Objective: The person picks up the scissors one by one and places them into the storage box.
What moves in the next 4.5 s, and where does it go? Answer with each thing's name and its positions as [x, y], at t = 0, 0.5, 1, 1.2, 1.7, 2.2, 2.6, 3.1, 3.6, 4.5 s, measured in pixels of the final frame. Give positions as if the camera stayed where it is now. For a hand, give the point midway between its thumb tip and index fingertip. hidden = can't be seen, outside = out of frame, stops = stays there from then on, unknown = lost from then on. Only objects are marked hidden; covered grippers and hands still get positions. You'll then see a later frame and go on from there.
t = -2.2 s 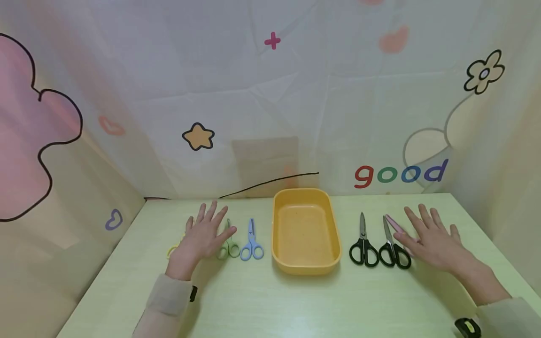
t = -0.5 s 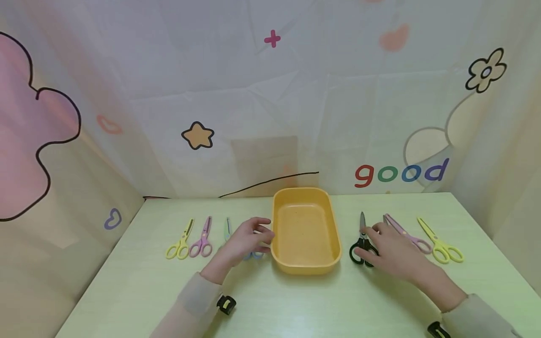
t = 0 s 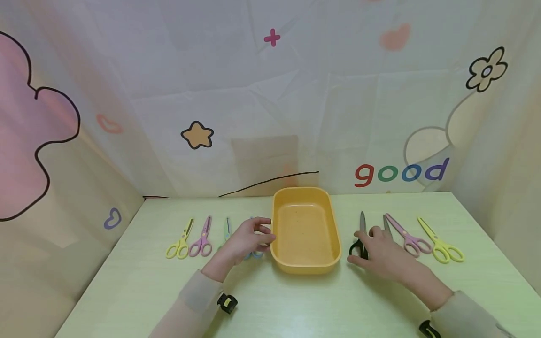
black-handled scissors: [363, 237] [364, 237] [361, 233] [360, 232] [357, 232] [358, 231] [359, 229] [358, 214] [342, 209] [302, 224]
right hand: [347, 242] [348, 244] [348, 242] [348, 241] [345, 237] [346, 239] [345, 236] [346, 224] [331, 220] [294, 233]

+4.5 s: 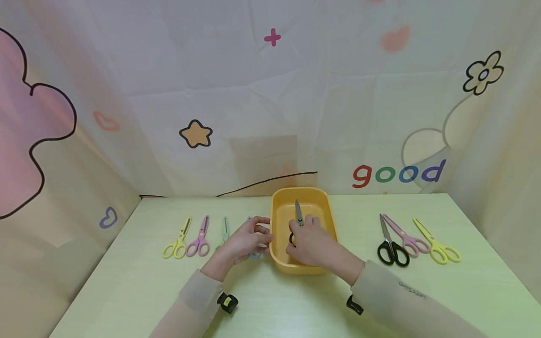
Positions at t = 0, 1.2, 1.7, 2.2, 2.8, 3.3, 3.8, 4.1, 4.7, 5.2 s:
black-handled scissors: [300, 224] [288, 229] stops
black-handled scissors: [388, 241] [388, 241] [388, 241] [388, 241] [388, 241] [388, 241] [388, 241] [388, 241] [388, 241] [384, 229]
right hand: [292, 233] [282, 239] [281, 243] [282, 237] [290, 233] [297, 229] [320, 221] [334, 222] [358, 230] [364, 240]

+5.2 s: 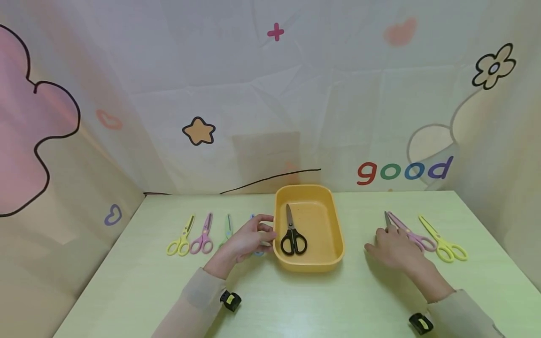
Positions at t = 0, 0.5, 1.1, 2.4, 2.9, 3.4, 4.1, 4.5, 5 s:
black-handled scissors: [390, 228] [379, 227] [372, 225] [372, 229] [373, 229] [373, 222] [363, 212] [350, 208] [328, 209]
right hand: [368, 238] [358, 237] [351, 230] [361, 236] [358, 237] [357, 228] [349, 218] [337, 217] [321, 221]

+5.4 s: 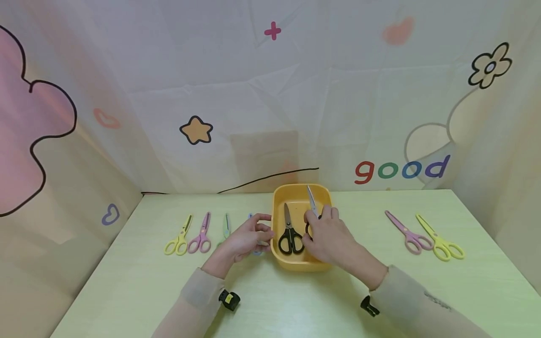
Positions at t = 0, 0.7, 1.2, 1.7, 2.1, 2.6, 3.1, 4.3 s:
black-handled scissors: [315, 212] [311, 220] [312, 224] [312, 226] [312, 227] [312, 225] [314, 230] [314, 230]
right hand: [308, 225] [305, 231] [307, 234] [306, 238] [306, 238] [304, 235] [306, 232] [350, 221]

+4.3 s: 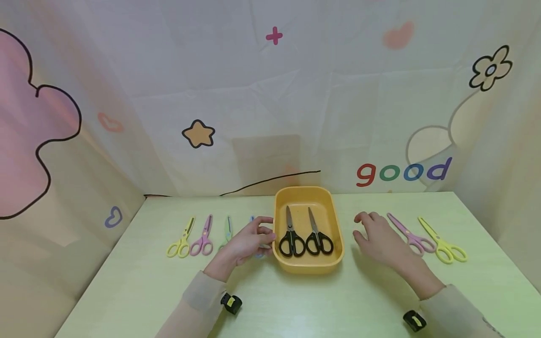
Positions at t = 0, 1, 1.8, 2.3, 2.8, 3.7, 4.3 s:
pink scissors: [409, 235] [399, 226] [383, 224] [384, 225] [385, 225] [382, 220] [374, 213]
right hand: [352, 224] [380, 234] [363, 231] [371, 230] [373, 235] [369, 230] [361, 225]

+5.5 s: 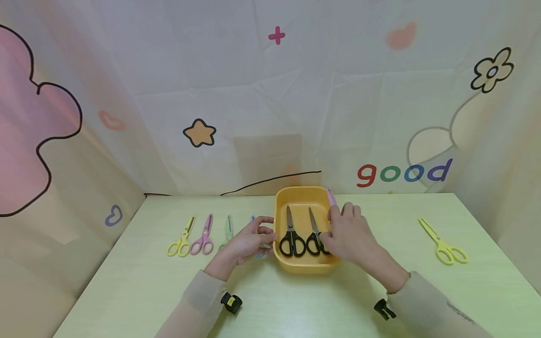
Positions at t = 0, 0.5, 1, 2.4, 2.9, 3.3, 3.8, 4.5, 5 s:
pink scissors: [336, 208] [320, 211] [315, 218] [316, 226] [315, 221] [318, 232] stops
right hand: [328, 224] [312, 221] [308, 234] [309, 239] [308, 235] [314, 226] [330, 222] [353, 223] [375, 229]

